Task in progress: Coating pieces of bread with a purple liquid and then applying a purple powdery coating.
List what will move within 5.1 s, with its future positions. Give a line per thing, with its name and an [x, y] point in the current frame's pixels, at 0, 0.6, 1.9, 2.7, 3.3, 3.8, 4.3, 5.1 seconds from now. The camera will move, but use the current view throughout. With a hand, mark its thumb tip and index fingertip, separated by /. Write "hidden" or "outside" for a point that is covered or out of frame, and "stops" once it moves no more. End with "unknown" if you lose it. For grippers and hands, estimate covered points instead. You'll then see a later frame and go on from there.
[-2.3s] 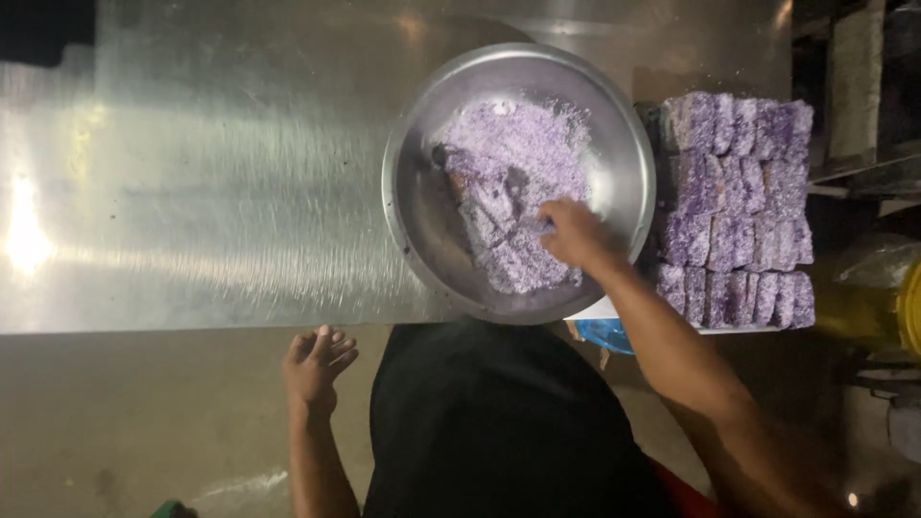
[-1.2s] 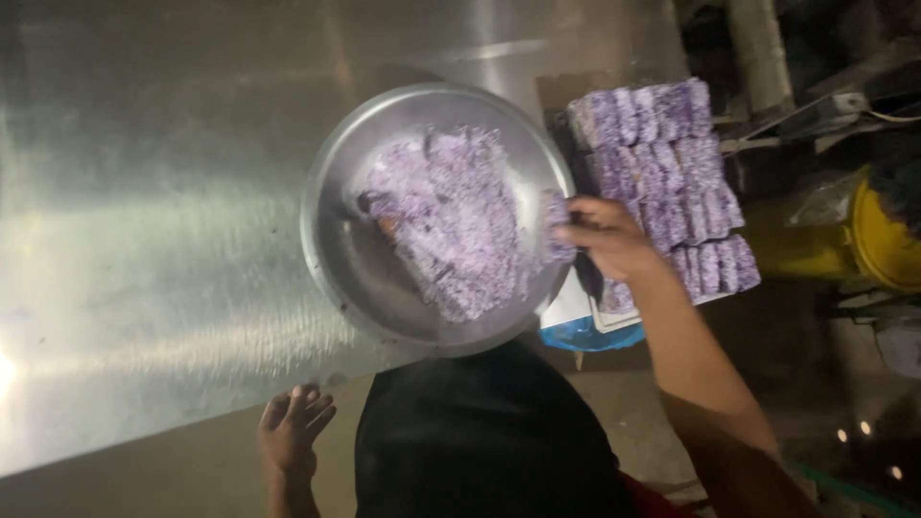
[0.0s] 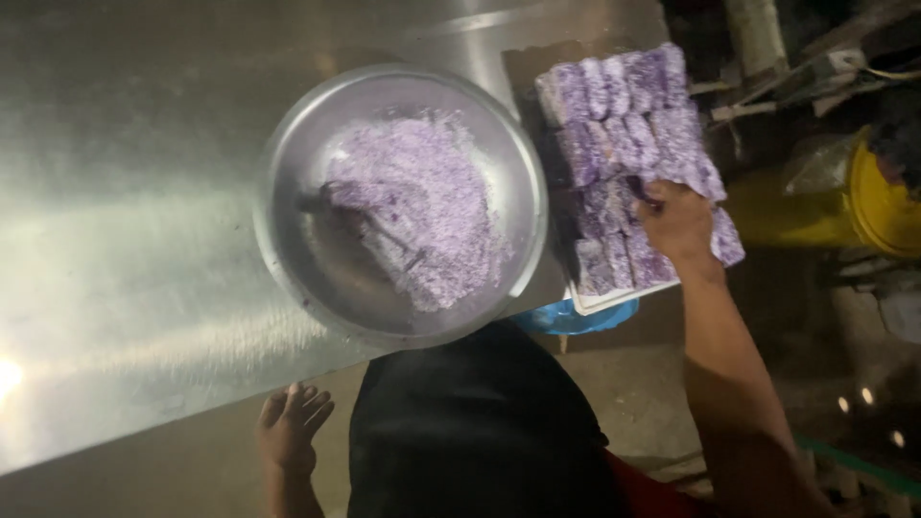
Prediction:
purple coated bread piece: [640, 199] [590, 220] stops
purple coated bread piece: [340, 194] [291, 178] [441, 240] [443, 219] [431, 252] [524, 226] [581, 215] [553, 226]
left hand: [292, 387]/[302, 387] [234, 417]/[242, 419] [238, 409]/[246, 409] [249, 397]/[257, 396] [263, 398]/[273, 397] [262, 400]/[275, 398] [269, 398]/[283, 395] [260, 435]/[268, 440]
right hand: [639, 208]/[648, 190] [312, 212]/[294, 170] [441, 266]/[432, 225] [447, 233]/[452, 202] [455, 264]/[444, 249] [524, 242]/[529, 222] [580, 233]/[590, 219] [371, 233]/[370, 208]

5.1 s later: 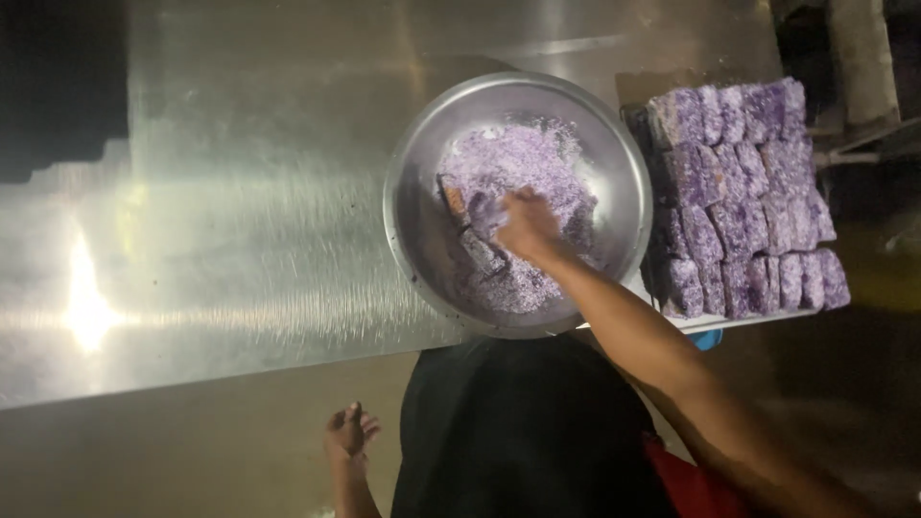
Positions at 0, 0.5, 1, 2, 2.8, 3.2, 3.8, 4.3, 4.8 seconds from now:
purple coated bread piece: [498, 219] [517, 229] [553, 247] [762, 244] [756, 249] stops
purple coated bread piece: [482, 253] [482, 253] [482, 253] hidden [503, 250] [536, 247] [608, 254] [823, 255] [801, 250]
left hand: [357, 401]/[361, 407] [368, 437]/[383, 434] [386, 412]/[383, 418] [384, 422]/[388, 419] [376, 456]/[385, 461] [374, 439]/[376, 445] [383, 435]/[391, 418] [395, 420]/[394, 424] [401, 403]/[414, 407]
right hand: [505, 233]/[508, 210] [523, 241]/[512, 214] [566, 272]/[544, 247] [758, 245]/[789, 225] [513, 274]/[511, 236] [529, 259]/[528, 235] [588, 270]/[593, 243] [801, 274]/[833, 259] [736, 209]/[758, 194]

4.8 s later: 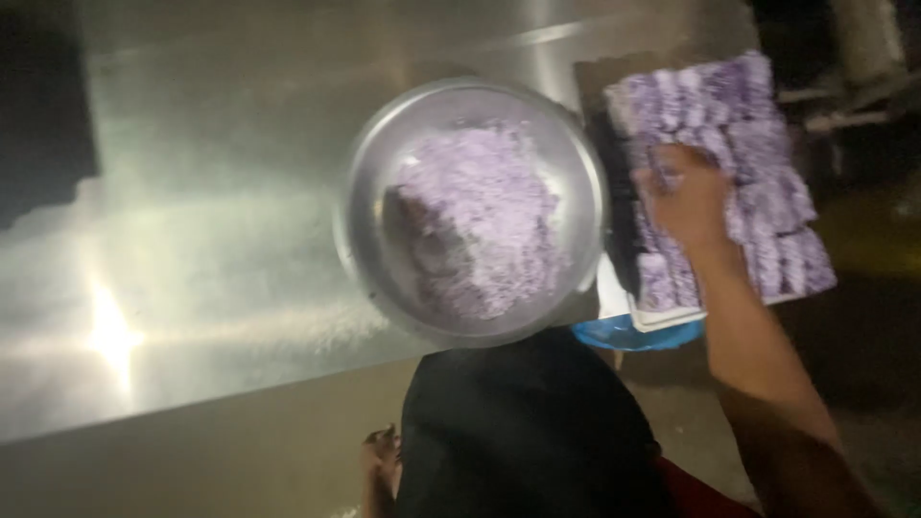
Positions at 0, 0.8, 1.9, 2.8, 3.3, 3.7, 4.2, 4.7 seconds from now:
purple coated bread piece: [719, 194] [700, 187] stops
purple bread piece with brown crust: [407, 206] [456, 232] [493, 223] [458, 250] [472, 244] [478, 230] [473, 248] [487, 227]
left hand: [383, 422]/[396, 423] [367, 470]/[378, 473] [351, 470]/[366, 469] [354, 460]/[362, 461] [357, 452]/[362, 458] [358, 450]/[360, 453] [365, 456]/[369, 461] [362, 459]/[367, 463]
right hand: [642, 171]/[659, 152] [487, 231]/[462, 223] [495, 235]/[483, 220] [465, 267]/[447, 244] [473, 259]/[473, 250] [493, 226]/[488, 213] [475, 267]/[476, 247] [480, 242]/[480, 223]

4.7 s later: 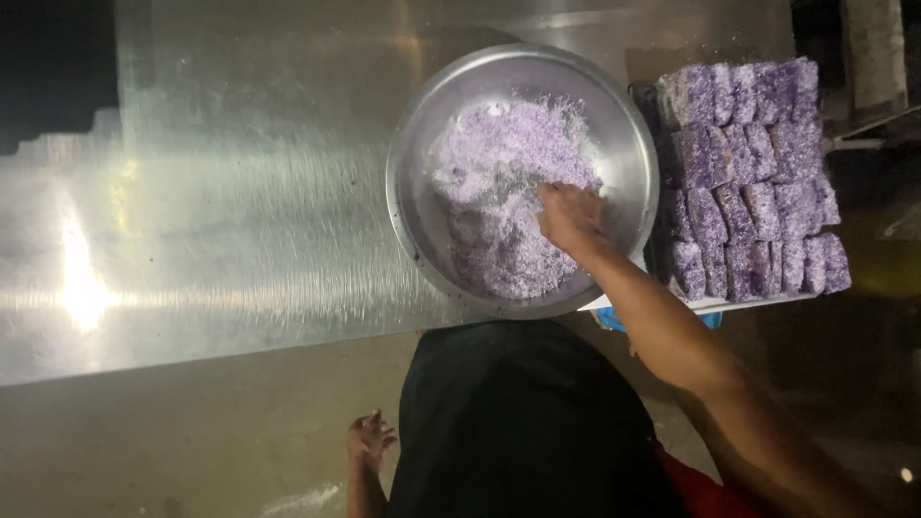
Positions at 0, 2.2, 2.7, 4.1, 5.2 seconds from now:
purple bread piece with brown crust: [554, 201] [832, 114] hidden hidden hidden
left hand: [372, 409]/[377, 413] [470, 407]/[478, 411] [473, 353]/[463, 359] [706, 120]/[667, 68] [466, 353]/[459, 347]
right hand: [540, 216]/[545, 196] [826, 121]/[840, 110] [813, 78]/[818, 69] [593, 202]/[577, 171] [586, 250]/[583, 249]

